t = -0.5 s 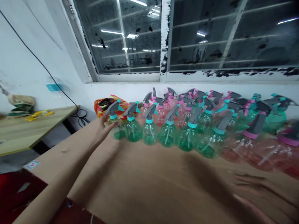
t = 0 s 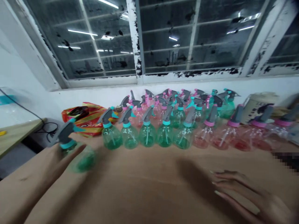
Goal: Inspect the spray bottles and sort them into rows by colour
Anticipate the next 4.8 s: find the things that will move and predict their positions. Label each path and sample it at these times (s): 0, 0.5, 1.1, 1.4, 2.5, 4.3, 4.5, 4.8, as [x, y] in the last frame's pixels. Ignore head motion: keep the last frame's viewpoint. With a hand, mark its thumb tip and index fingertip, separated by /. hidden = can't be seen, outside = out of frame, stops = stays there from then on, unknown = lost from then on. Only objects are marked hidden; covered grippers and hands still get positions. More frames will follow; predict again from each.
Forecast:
green spray bottle: hidden [149, 164] [251, 159] [246, 156] [254, 143] [234, 132] stops
right hand: [230, 203]/[215, 187] [242, 193]/[231, 186] [222, 192]/[214, 154] [214, 188]/[205, 149] [206, 191]/[195, 148] [217, 171]/[207, 164] stops

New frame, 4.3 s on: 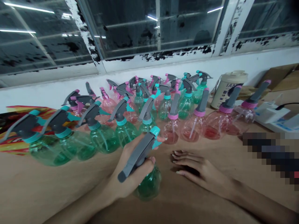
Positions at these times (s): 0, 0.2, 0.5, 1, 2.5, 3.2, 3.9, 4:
left hand: [154, 159]/[158, 152] [154, 158]/[159, 151] [154, 158]/[162, 147] [154, 157]/[162, 145] [153, 156]/[163, 144] [153, 158]/[159, 153] [154, 155]/[153, 158] [155, 155]/[155, 155]

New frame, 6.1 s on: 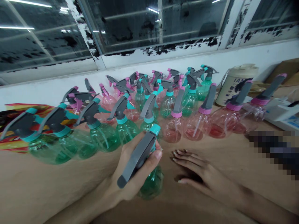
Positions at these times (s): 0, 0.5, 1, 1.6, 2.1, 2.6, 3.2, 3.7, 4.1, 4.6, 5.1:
left hand: [156, 150]/[160, 152] [156, 152]/[164, 136] [158, 152]/[163, 143] [157, 151]/[161, 152] [157, 153]/[164, 137] [157, 151]/[163, 139] [154, 151]/[159, 150] [157, 152]/[162, 137] [156, 152]/[163, 138] [155, 150]/[160, 148] [159, 153]/[162, 139]

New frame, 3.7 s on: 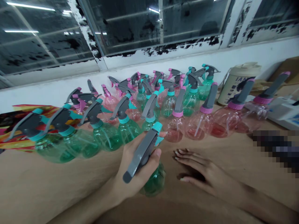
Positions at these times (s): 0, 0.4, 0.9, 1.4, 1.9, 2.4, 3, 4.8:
green spray bottle: [151, 167] [150, 167] [150, 167] [150, 167] [150, 168] [116, 191] outside [21, 150]
green spray bottle: [49, 142] [49, 142] [49, 142] [49, 142] [49, 142] [49, 142] [49, 142] [47, 153]
left hand: [159, 150]/[163, 136] [158, 150]/[165, 137] [157, 149]/[162, 147] [160, 152]/[164, 138] [160, 156]/[159, 136] [125, 180]/[128, 172] outside/[20, 194] [44, 149]/[21, 139]
right hand: [186, 180]/[175, 158] [185, 179]/[176, 158] [184, 179]/[175, 159] [184, 180]/[175, 159] [183, 179]/[174, 157] [183, 178]/[175, 160] [157, 186]/[149, 175] [119, 204]/[116, 194]

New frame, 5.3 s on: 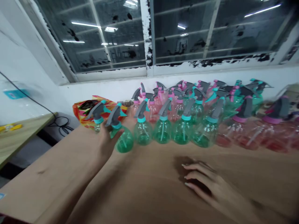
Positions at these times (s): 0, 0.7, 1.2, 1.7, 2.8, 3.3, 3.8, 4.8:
green spray bottle: [151, 140] [214, 162] [226, 158] [216, 150] [202, 153] [205, 151] stops
right hand: [192, 185]/[187, 182] [236, 177]/[229, 170] [241, 198]/[221, 152] [216, 184]/[207, 144] [225, 175]/[210, 158] [225, 173]/[214, 158] [227, 165]/[219, 162] [230, 167]/[220, 159]

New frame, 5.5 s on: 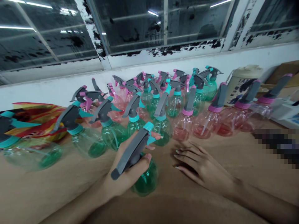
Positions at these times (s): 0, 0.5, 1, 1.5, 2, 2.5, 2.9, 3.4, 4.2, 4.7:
green spray bottle: [142, 167] [141, 168] [140, 170] [140, 170] [140, 170] [140, 169] [139, 169] [139, 170] stops
left hand: [151, 155]/[161, 134] [153, 155]/[156, 144] [151, 154]/[158, 140] [150, 156]/[157, 135] [151, 155]/[155, 153] [150, 154]/[157, 137] [149, 157]/[158, 145] [149, 156]/[159, 142] [146, 158]/[151, 159] [147, 154]/[154, 155]
right hand: [180, 168]/[173, 159] [182, 169]/[173, 159] [182, 168]/[173, 159] [183, 169]/[174, 159] [185, 168]/[174, 161] stops

